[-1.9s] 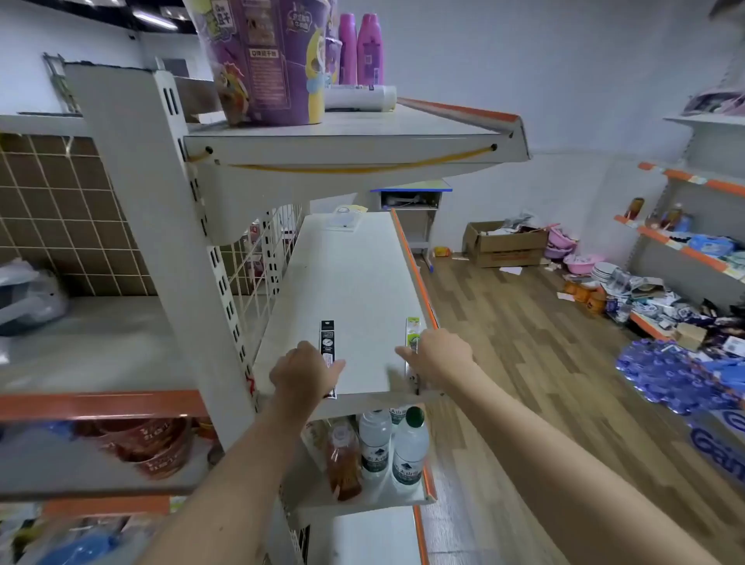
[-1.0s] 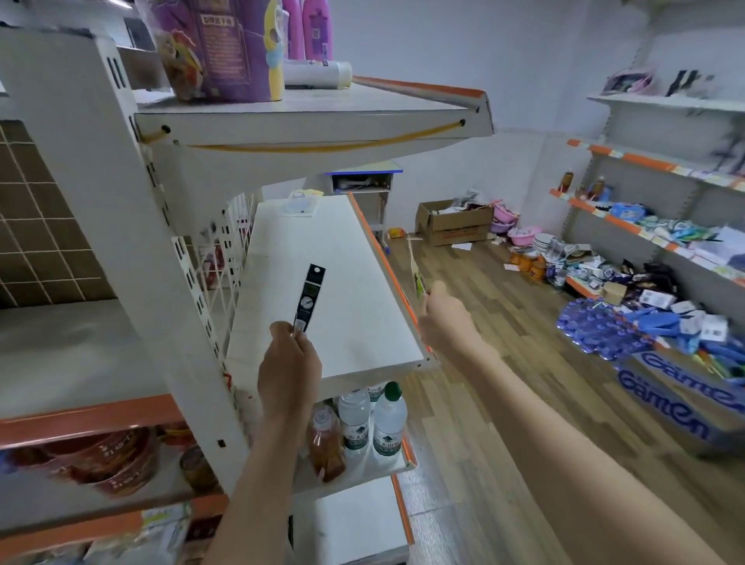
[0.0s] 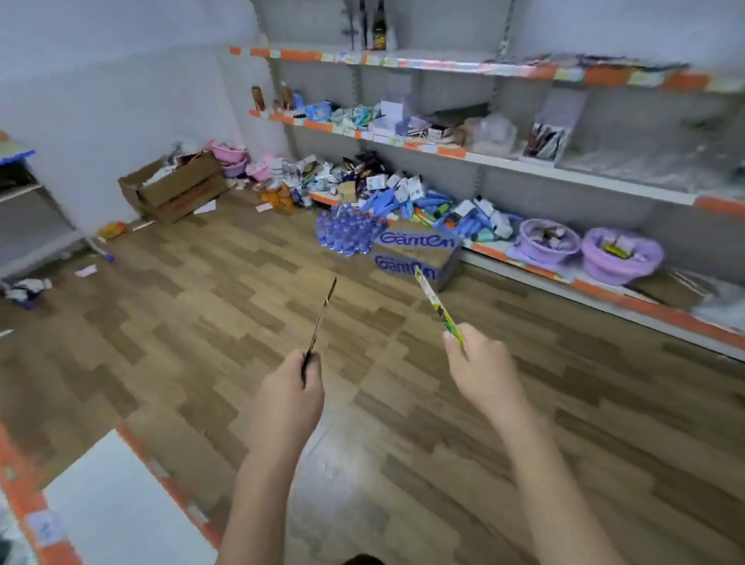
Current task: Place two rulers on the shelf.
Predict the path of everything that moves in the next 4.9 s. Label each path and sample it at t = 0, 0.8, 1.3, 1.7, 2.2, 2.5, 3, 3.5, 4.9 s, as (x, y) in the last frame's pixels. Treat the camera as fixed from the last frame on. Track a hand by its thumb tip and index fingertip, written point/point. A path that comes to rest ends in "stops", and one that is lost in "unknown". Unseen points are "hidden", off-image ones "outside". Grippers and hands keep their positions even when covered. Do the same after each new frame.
black packaged ruler: (319, 326) (440, 169) (518, 101) (538, 86) (581, 55) (632, 56) (697, 43) (673, 34) (732, 72)
green and white packaged ruler: (439, 309) (557, 199) (632, 129) (628, 120) (677, 77) (720, 90) outside outside outside
left hand: (309, 353)/(305, 384) (444, 160)/(437, 181) (513, 112)/(510, 122) (534, 93)/(532, 103) (579, 57)/(574, 69) (626, 62)/(621, 72) (699, 45)/(685, 46) (671, 37)/(672, 26) (706, 49)/(696, 57)
right hand: (448, 331)/(455, 350) (554, 193)/(554, 207) (631, 122)/(626, 136) (629, 112)/(627, 123) (671, 75)/(666, 85) (716, 82)/(711, 93) outside outside outside

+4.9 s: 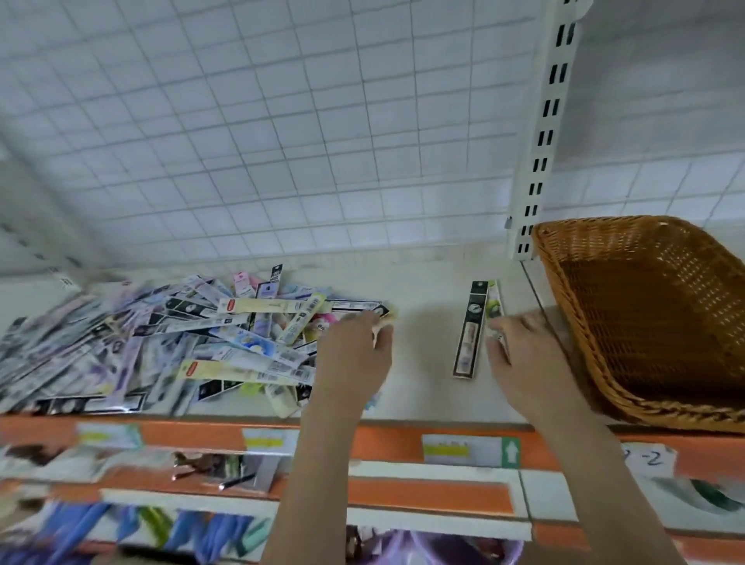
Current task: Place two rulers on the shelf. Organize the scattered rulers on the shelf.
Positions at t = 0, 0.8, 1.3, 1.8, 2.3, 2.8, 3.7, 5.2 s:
bunch of yellow and black packaged rulers: (274, 305) (274, 305) (269, 305) (288, 286) (266, 263) (253, 285) (222, 301) (200, 268)
bunch of pink and purple packaged rulers: hidden hidden hidden hidden hidden (94, 296) (130, 315) (86, 317)
left hand: (386, 318)/(380, 322) (144, 326)/(153, 322) (110, 325)/(122, 320) (123, 325)/(139, 324) (192, 321)/(202, 317) (111, 300)/(121, 322) (136, 328)/(119, 347) (116, 327)/(75, 358)
right hand: (490, 338)/(488, 326) (287, 313)/(292, 306) (265, 310)/(272, 292) (276, 286)/(278, 278) (260, 276)/(265, 274) (245, 295)/(251, 291) (207, 310)/(220, 311) (196, 273)/(205, 282)

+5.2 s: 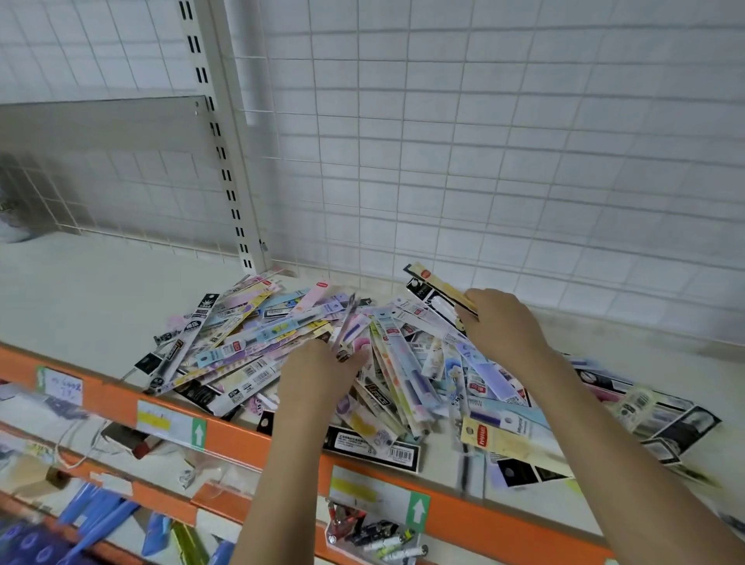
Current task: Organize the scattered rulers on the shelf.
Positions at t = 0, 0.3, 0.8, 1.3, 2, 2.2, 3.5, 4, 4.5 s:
bunch of yellow and black packaged rulers: (452, 298) (453, 300) (461, 303) (462, 306) (398, 331) (385, 333) (495, 302) (508, 329) (479, 316)
bunch of pink and purple packaged rulers: (343, 326) (344, 305) (359, 290) (371, 250) (313, 283) (304, 296) (355, 319) (375, 300) (370, 279)
left hand: (366, 345)/(330, 375) (351, 335)/(337, 349) (371, 304)/(348, 324) (374, 243)/(380, 254) (331, 285)/(305, 321) (324, 311)/(288, 339) (345, 340)/(330, 361) (359, 326)/(350, 323) (350, 293)/(347, 308)
right hand: (464, 305)/(471, 318) (467, 311)/(476, 319) (475, 316)/(484, 325) (459, 313)/(472, 314) (385, 349)/(424, 355) (378, 354)/(410, 358) (472, 322)/(508, 335) (517, 351)/(524, 363) (493, 337)/(505, 351)

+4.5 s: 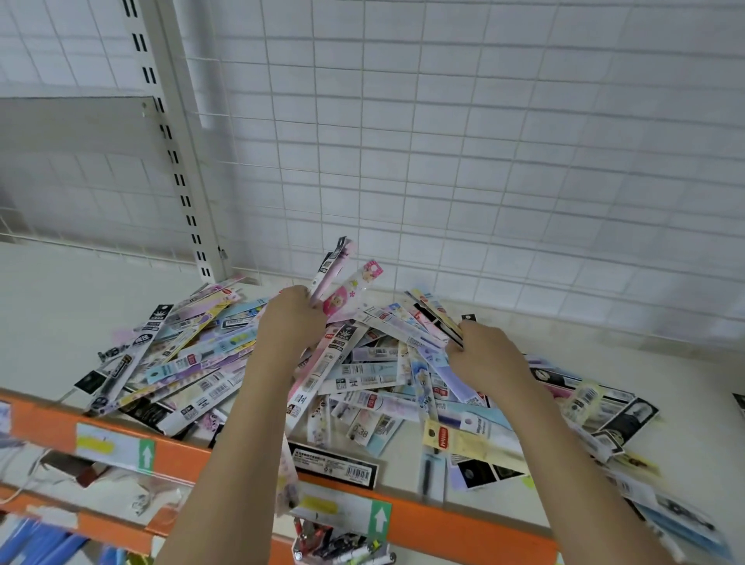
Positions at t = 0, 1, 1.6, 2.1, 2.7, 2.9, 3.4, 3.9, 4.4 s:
bunch of yellow and black packaged rulers: (440, 320) (390, 277) (367, 289) (367, 323) (390, 341) (411, 338) (425, 338) (420, 335) (335, 323)
bunch of pink and purple packaged rulers: (332, 285) (274, 307) (231, 329) (239, 350) (284, 358) (282, 340) (306, 296) (302, 298) (245, 262)
left hand: (312, 300)/(307, 316) (272, 322)/(257, 348) (237, 333)/(216, 376) (228, 387)/(215, 412) (266, 391)/(253, 413) (260, 370)/(252, 392) (294, 311)/(285, 332) (290, 327)/(286, 336) (238, 278)/(256, 299)
right hand: (454, 341)/(465, 353) (400, 289)/(412, 299) (381, 313)/(391, 316) (362, 340)/(390, 336) (389, 355)/(405, 359) (412, 356)/(427, 363) (431, 357)/(443, 363) (428, 353)/(439, 362) (337, 345)/(355, 358)

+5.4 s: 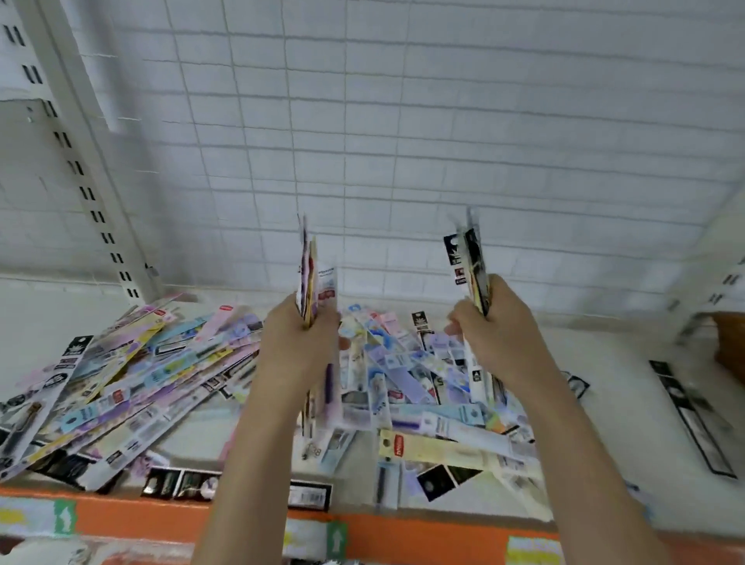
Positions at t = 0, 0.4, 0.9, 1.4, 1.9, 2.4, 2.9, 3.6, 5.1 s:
bunch of yellow and black packaged rulers: (474, 285) (650, 310) (633, 340) (689, 375) (696, 400) (692, 402) (688, 399) (714, 414) (714, 414)
bunch of pink and purple packaged rulers: (312, 297) (422, 289) (503, 280) (593, 335) (650, 351) (654, 390) (652, 414) stops
bunch of yellow and blue packaged rulers: hidden hidden hidden hidden hidden hidden hidden (474, 446) (493, 409)
left hand: (325, 298)/(331, 327) (449, 285)/(439, 317) (540, 280)/(536, 284) (637, 320)/(641, 320) (696, 371)/(695, 368) (691, 400)/(681, 406) (666, 384)/(619, 362) (396, 380)/(391, 375) (376, 423)/(374, 422)
right hand: (462, 300)/(464, 306) (618, 307)/(638, 323) (611, 367)/(620, 354) (710, 411)/(741, 400) (724, 396)/(733, 407) (740, 403)/(734, 410) (696, 392)/(694, 384) (519, 396)/(511, 397) (514, 416)/(510, 406)

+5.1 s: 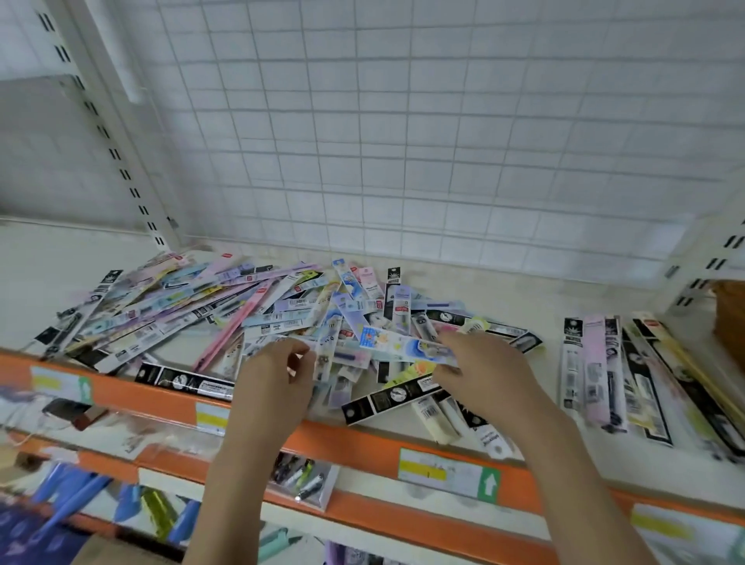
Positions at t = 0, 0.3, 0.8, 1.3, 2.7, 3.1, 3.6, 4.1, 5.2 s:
bunch of yellow and blue packaged rulers: (425, 350) (452, 284) (567, 285) (548, 321) (540, 322) (534, 320) (531, 323) (513, 299) (588, 329)
bunch of black and yellow-green packaged rulers: (402, 394) (402, 394) (402, 394) (451, 374) (448, 298) (405, 276) (408, 306) (462, 318) (478, 304)
left hand: (307, 346)/(310, 347) (294, 338)/(297, 337) (360, 334)/(361, 336) (439, 379)/(427, 360) (438, 313)/(427, 329) (390, 284)/(415, 298) (406, 322)/(403, 313) (466, 334)/(450, 340) (480, 313)/(457, 348)
right hand: (433, 353)/(436, 346) (469, 302)/(469, 294) (543, 291)/(549, 305) (525, 325)/(531, 339) (531, 334)/(537, 345) (522, 336)/(530, 342) (520, 340)/(524, 343) (490, 311)/(482, 324) (570, 340)/(564, 361)

